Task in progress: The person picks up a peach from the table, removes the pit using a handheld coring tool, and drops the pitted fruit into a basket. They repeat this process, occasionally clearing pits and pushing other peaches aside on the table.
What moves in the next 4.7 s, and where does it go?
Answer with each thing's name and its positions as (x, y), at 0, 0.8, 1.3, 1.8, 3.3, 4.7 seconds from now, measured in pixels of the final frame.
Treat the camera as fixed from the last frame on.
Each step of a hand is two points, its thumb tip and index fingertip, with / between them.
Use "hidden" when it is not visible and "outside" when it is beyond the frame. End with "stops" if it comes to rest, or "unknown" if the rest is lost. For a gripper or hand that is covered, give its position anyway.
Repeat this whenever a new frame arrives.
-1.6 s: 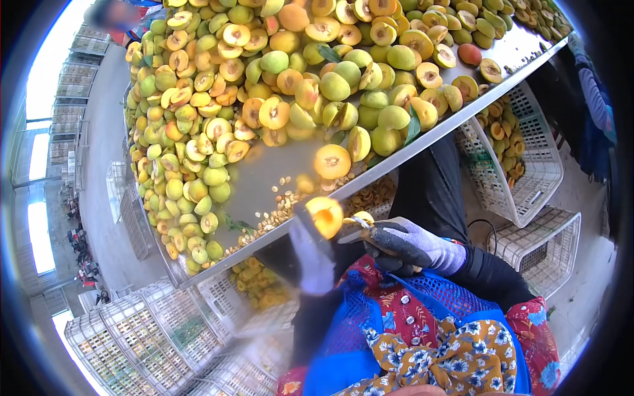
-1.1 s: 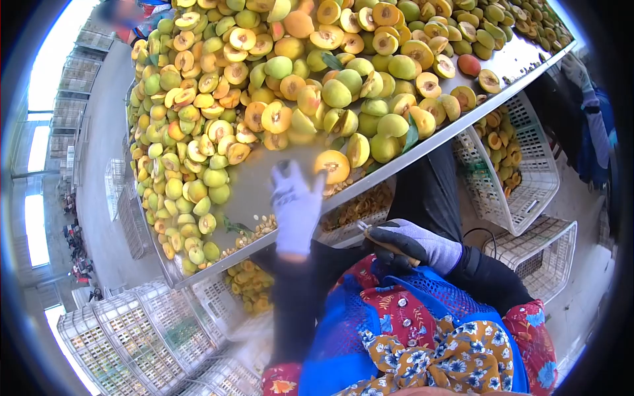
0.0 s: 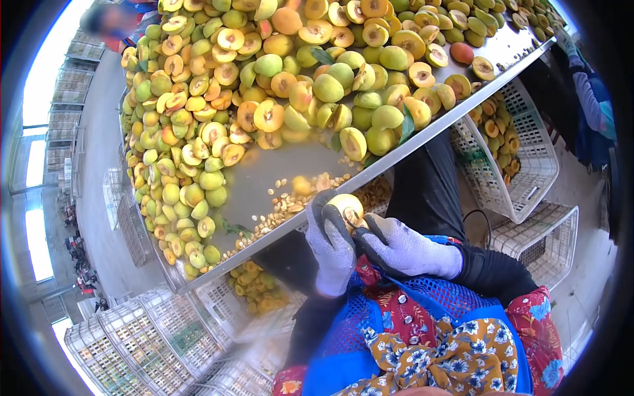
wooden-handled coring tool: (363, 228) (392, 248) (392, 250) (379, 216) (381, 249) (368, 239)
large yellow peach half: (346, 210) (355, 208) (358, 209) (346, 215) (349, 208) (350, 222)
left hand: (326, 208)/(332, 195) (345, 205)/(342, 195) (343, 206)/(345, 198) (316, 204)/(346, 198) (337, 204)/(334, 193) (357, 227)/(350, 204)
right hand: (361, 253)/(361, 238) (368, 227)/(371, 245) (369, 227)/(375, 246) (385, 239)/(380, 224) (362, 230)/(355, 239) (365, 254)/(367, 244)

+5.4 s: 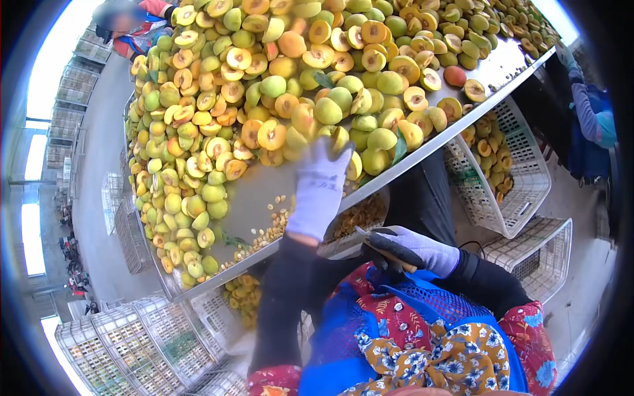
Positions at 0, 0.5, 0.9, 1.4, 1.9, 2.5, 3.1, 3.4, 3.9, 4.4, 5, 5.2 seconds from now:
wooden-handled coring tool: (384, 250) (356, 227) (348, 236) (347, 233) (352, 238) (370, 269) (375, 269) (378, 260) (377, 260) (386, 233) (372, 227) (345, 221)
yellow-green peach half: (352, 164) (336, 218) (340, 227) (340, 227) (336, 229) (341, 235) (351, 232) (353, 239) (347, 232) (240, 288) hidden hidden
yellow-orange peach half: (271, 135) (271, 135) (271, 135) (271, 135) (271, 135) (271, 135) (271, 135) (271, 135) (271, 135) (271, 135) (274, 164) (297, 193)
left hand: (336, 176)/(337, 149) (334, 216)/(326, 201) (322, 221)/(321, 211) (323, 219)/(320, 210) (323, 217)/(334, 209) (330, 230)/(332, 215) (333, 225)/(345, 221) (330, 230)/(351, 224) (332, 227)/(349, 215) (248, 273)/(229, 271) (277, 165)/(260, 150) (282, 185)/(293, 180)
right hand: (371, 234)/(369, 257) (361, 240)/(370, 227) (348, 253)/(355, 245) (349, 240)/(356, 247) (356, 257)/(355, 243) (352, 246)/(353, 267) (356, 246)/(357, 266) (365, 241)/(369, 264) (368, 249)/(370, 273) (375, 222)/(378, 239) (373, 236)/(372, 235) (350, 238)/(351, 225)

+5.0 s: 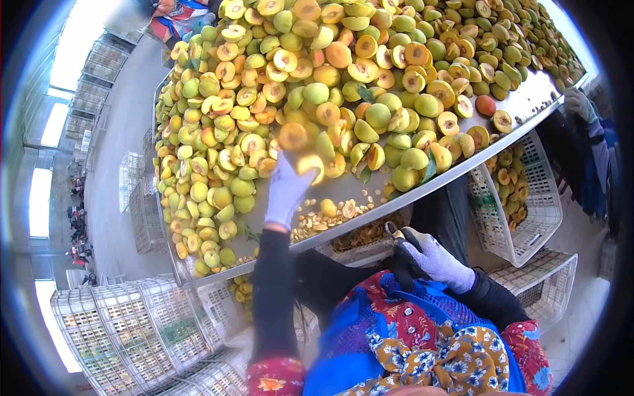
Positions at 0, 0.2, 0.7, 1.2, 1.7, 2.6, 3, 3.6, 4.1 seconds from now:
wooden-handled coring tool: (398, 240) (375, 231) (367, 240) (378, 246) (379, 248) (395, 287) (393, 280) (396, 284) (384, 279)
yellow-orange peach half: (310, 168) (332, 199) (360, 226) (369, 229) (371, 241) (377, 249) (374, 265) (383, 268) (349, 262)
left hand: (314, 170)/(299, 153) (320, 190)/(330, 186) (340, 217)/(351, 214) (353, 222)/(359, 217) (384, 246)/(368, 221) (369, 247)/(372, 236) (362, 259)/(374, 245) (377, 262)/(385, 251) (322, 264)/(336, 248)
right hand: (398, 248)/(397, 247) (379, 248)/(380, 236) (370, 260)/(371, 247) (376, 259)/(378, 259) (381, 262)/(392, 252) (381, 294)/(373, 276) (391, 264)/(383, 287) (392, 267)/(391, 287) (384, 259)/(384, 280)

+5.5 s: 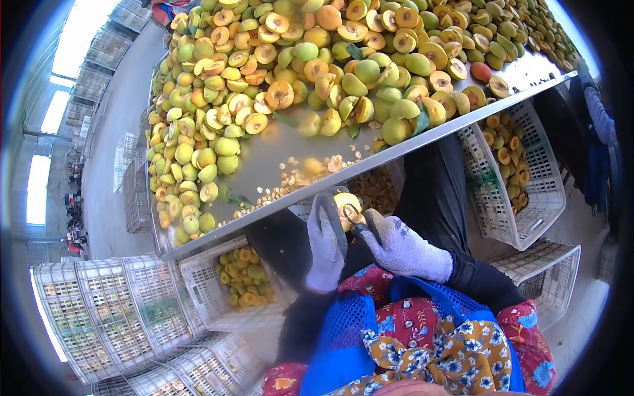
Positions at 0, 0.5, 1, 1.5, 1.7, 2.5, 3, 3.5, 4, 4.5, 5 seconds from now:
wooden-handled coring tool: (356, 220) (357, 223) (360, 231) (387, 240) (386, 238) (390, 223) (396, 222) (367, 218) (371, 231) (376, 230) (377, 233)
pale yellow peach half: (346, 210) (346, 211) (345, 213) (362, 217) (363, 214) (255, 242) hidden hidden hidden hidden hidden
greenish-yellow peach half: (309, 124) (309, 124) (309, 124) (309, 124) (309, 124) (309, 124) (316, 138) (349, 205) (358, 217) (367, 217) (366, 219)
left hand: (326, 199)/(341, 193) (323, 205)/(337, 197) (327, 217)/(337, 202) (343, 213)/(359, 199) (346, 209)/(362, 197) (263, 236)/(248, 228) (316, 142)/(311, 114) (327, 192)/(347, 184) (352, 219)/(350, 203) (351, 207)/(364, 203) (353, 215)/(361, 206)
right hand: (361, 234)/(367, 225) (362, 237)/(369, 230) (360, 234)/(359, 249) (378, 219)/(383, 242) (379, 219)/(382, 242) (381, 202)/(369, 215) (386, 210)/(382, 224) (374, 237)/(379, 220) (372, 249)/(369, 246) (377, 246)/(385, 235) (377, 246)/(376, 254)

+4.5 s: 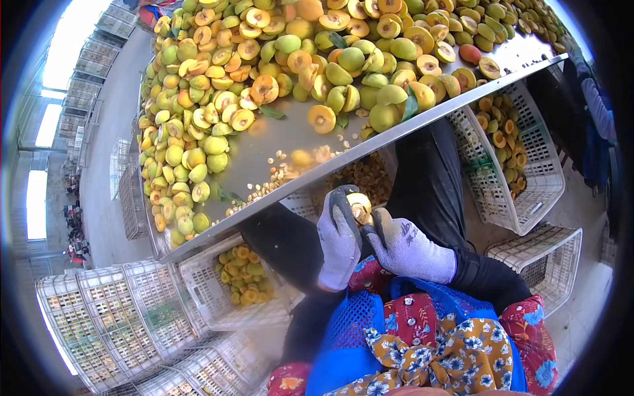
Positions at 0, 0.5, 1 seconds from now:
wooden-handled coring tool: (367, 220) (367, 223) (396, 257)
left hand: (339, 198)/(353, 193) (342, 206)/(350, 196) (353, 207)/(358, 199)
right hand: (368, 237)/(377, 225) (367, 237)/(367, 245) (375, 233)/(373, 252)

